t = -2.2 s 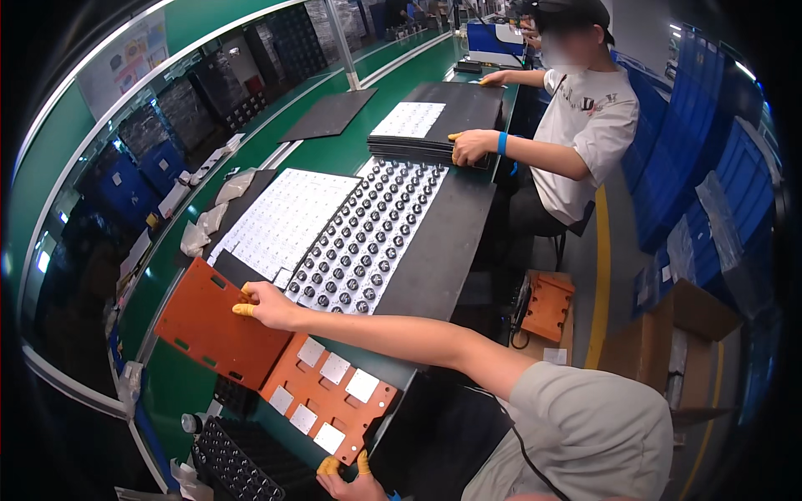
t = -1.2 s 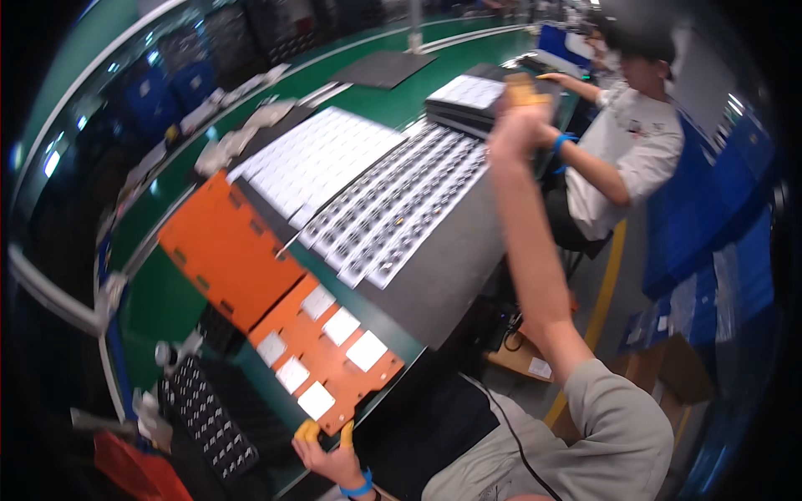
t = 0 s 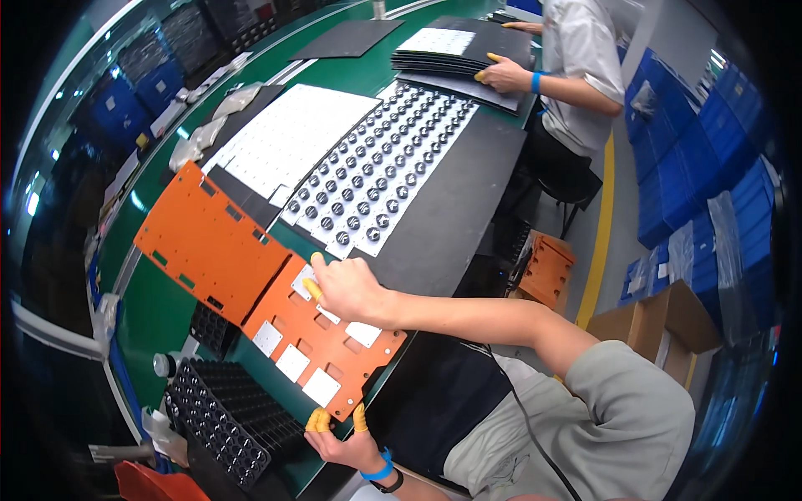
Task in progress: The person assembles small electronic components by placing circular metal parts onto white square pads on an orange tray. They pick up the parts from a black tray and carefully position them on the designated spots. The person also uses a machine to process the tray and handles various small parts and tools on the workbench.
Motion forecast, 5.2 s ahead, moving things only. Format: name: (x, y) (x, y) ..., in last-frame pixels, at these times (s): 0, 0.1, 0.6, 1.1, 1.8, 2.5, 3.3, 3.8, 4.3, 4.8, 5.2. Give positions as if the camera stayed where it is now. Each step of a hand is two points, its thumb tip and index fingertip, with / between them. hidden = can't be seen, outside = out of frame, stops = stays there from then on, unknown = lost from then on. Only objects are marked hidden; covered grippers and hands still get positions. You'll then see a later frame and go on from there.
white square board with round black part: (306, 282) (306, 282) (306, 282) (306, 282) (306, 282) (305, 283) (313, 282) (407, 224) (418, 253) (368, 262) (360, 259)
white square board with round black part: (330, 312) (330, 312) (330, 312) (330, 312) (330, 312) (330, 312) (343, 308) (430, 226) (441, 238) (435, 229) (435, 229)
right hand: (313, 282)/(324, 271) (313, 285)/(323, 272) (309, 284)/(323, 271) (313, 291)/(329, 278) (309, 292)/(327, 279) (311, 285)/(327, 276) (318, 274)/(332, 265) (426, 225)/(442, 220) (432, 257)/(445, 237) (383, 262)/(370, 250) (376, 257)/(363, 247)

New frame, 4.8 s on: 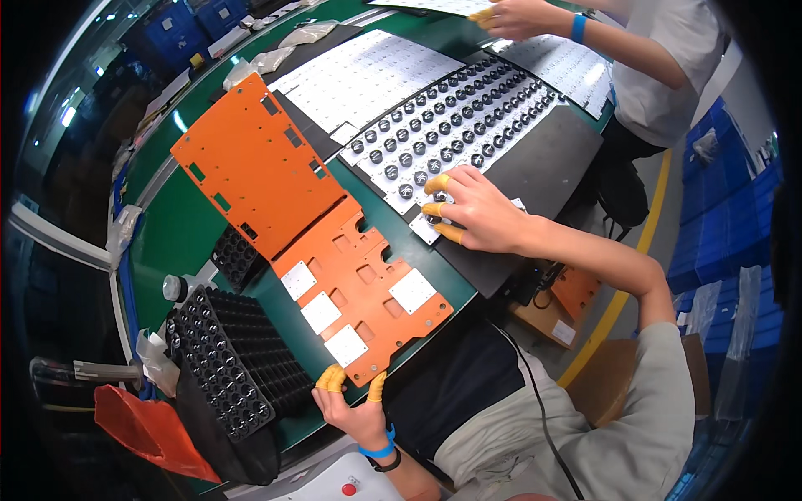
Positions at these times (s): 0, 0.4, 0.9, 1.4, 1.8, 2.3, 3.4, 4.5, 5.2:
white square board with round black part: (518, 207) (518, 207) (518, 207) (518, 207) (521, 202) (556, 140) stops
right hand: (442, 229)/(433, 212) (434, 221)/(423, 207) (435, 219)/(425, 202) (489, 184)/(496, 167) (532, 209)/(541, 197) (553, 138)/(563, 131) (552, 94)/(549, 88) stops

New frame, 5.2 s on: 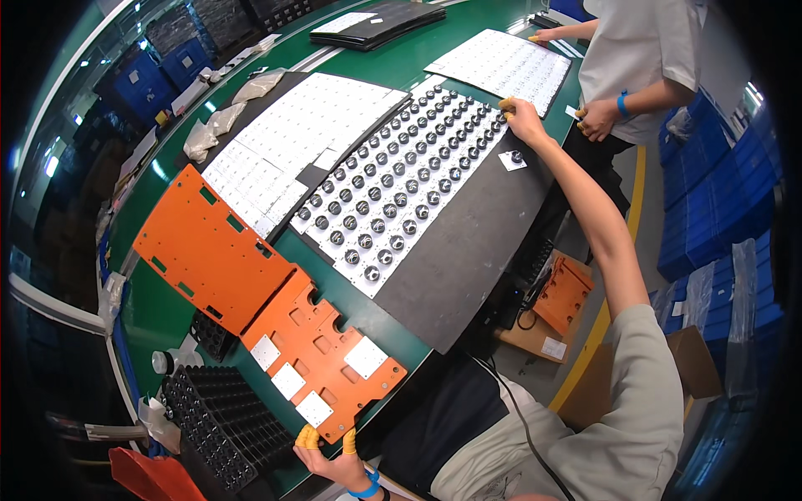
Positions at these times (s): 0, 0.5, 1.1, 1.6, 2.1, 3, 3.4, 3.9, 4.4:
white square board with round black part: (513, 159) (513, 159) (525, 131) (519, 124) (520, 123) (516, 130) stops
white square board with round black part: (366, 357) (366, 357) (366, 357) (366, 357) (366, 357) (365, 356) (372, 365) (386, 360) (387, 364)
white square board with round black part: (315, 410) (315, 410) (315, 410) (315, 410) (315, 410) (315, 404) (305, 411) (310, 434) (327, 419)
left hand: (357, 425)/(316, 427) (357, 425)/(316, 426) (357, 425)/(316, 426) (357, 426)/(316, 427) (358, 426)/(316, 427) (317, 411)/(314, 420) (305, 413)/(304, 419) (320, 422)/(328, 431) (320, 429)/(320, 420)
right hand: (509, 115)/(501, 104) (514, 118)/(514, 107) (524, 132)/(527, 123) (519, 125)/(523, 117) (520, 125)/(524, 116) (378, 355)/(399, 340) (378, 347)/(404, 347) (405, 331)/(400, 353) (404, 336)/(401, 357)

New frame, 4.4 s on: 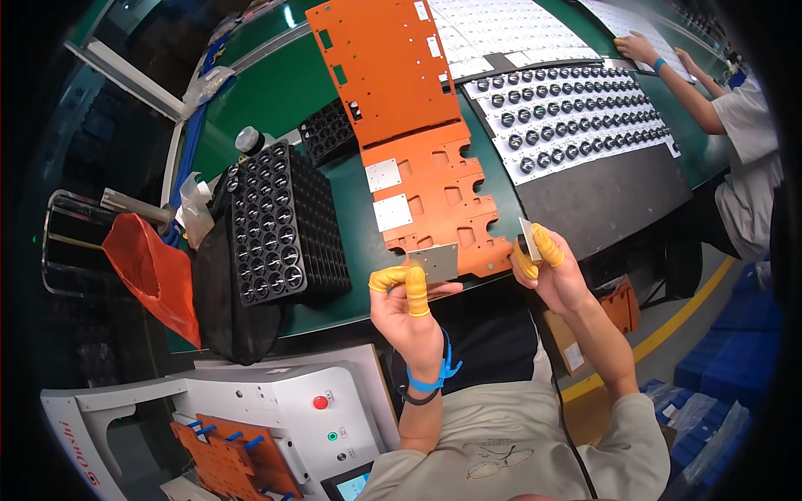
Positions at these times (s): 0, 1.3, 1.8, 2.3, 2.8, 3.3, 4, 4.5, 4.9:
white square board with round black part: (529, 239) (638, 187) (672, 155) (670, 152) (670, 152) (668, 150) (675, 148) stops
white square board with round black part: (434, 263) (437, 244) (437, 245) (437, 245) (436, 245) (436, 246) (443, 244) (474, 235) (624, 189)
left hand: (411, 273)/(409, 267) (435, 265)/(426, 257) (435, 265)/(428, 256) (438, 267)/(429, 255) (436, 266)/(428, 257) (436, 268)/(427, 258) (442, 267)/(430, 260) (420, 255)/(412, 252) (407, 247)/(386, 230)
right hand: (544, 228)/(523, 248) (639, 191)/(644, 177) (673, 159)/(676, 147) (669, 155)/(676, 143) (663, 149)/(679, 143) (663, 147)/(678, 140) (543, 215)/(552, 189) (470, 257)/(486, 236) (624, 198)/(628, 182)

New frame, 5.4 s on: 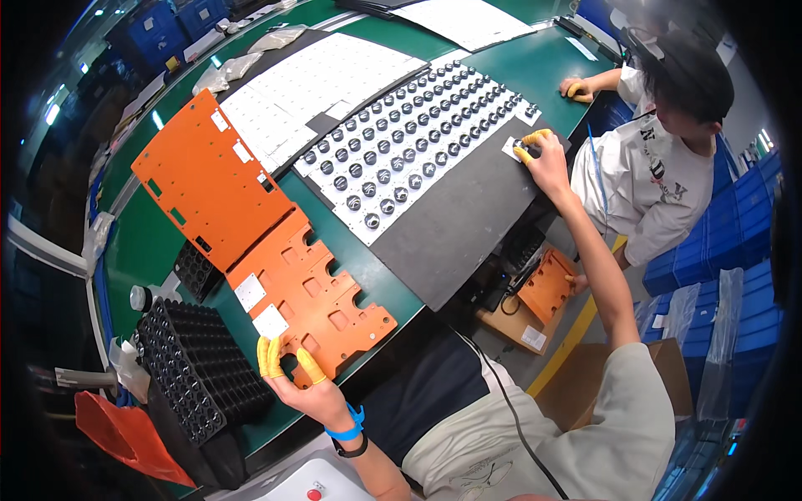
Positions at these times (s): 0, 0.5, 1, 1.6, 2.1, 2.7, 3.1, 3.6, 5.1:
white square board with round black part: (516, 148) (527, 123) (522, 119) (525, 119) (525, 118) (525, 118) (525, 118) (525, 118) hidden
white square board with round black part: (249, 292) (249, 292) (249, 292) (249, 292) (249, 292) (249, 292) (247, 290) (286, 319) (516, 128)
white square board with round black part: (269, 323) (269, 323) (269, 323) (269, 323) (269, 323) (269, 323) (271, 321) (324, 377) (330, 356)
left hand: (301, 347)/(279, 340) (301, 349)/(280, 342) (301, 352)/(280, 344) (293, 353)/(270, 342) (282, 338)/(256, 328) (242, 305)/(242, 313) (237, 298)/(238, 305) (272, 323)/(283, 319) (296, 323)/(300, 289)
right hand: (519, 150)/(527, 140) (527, 125)/(535, 119) (523, 123)/(534, 121) (536, 125)/(542, 122) (537, 122)/(545, 119) (536, 121)/(542, 117) (540, 118)/(546, 111) (471, 184)/(467, 170) (520, 134)/(518, 120)

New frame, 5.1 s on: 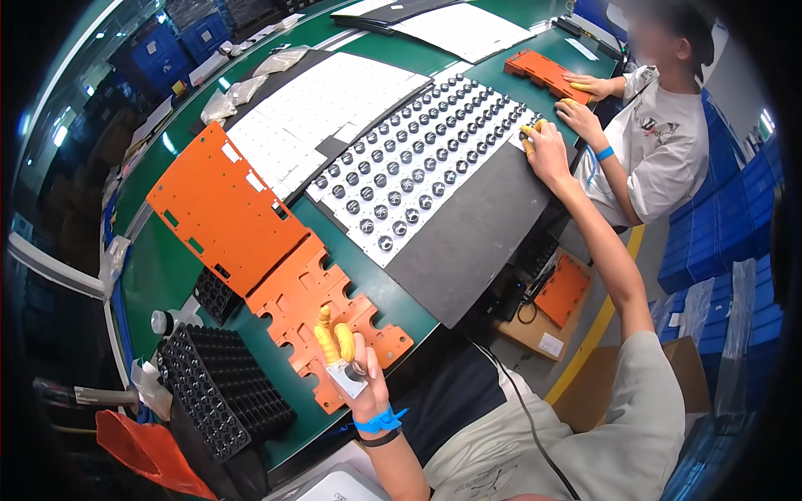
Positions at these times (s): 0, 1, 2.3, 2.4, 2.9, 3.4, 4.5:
white square board with round black part: (523, 139) (547, 138) hidden hidden hidden hidden hidden
white square board with round black part: (350, 374) (403, 356) (516, 144) stops
left hand: (316, 343)/(319, 310) (383, 310)/(389, 279) (369, 323)/(340, 312) stops
right hand: (527, 144)/(525, 130) (417, 368)/(408, 340) (430, 161)/(423, 144) (376, 173)/(367, 155) (285, 213)/(284, 207) (281, 216)/(284, 215) (288, 202)/(290, 199)

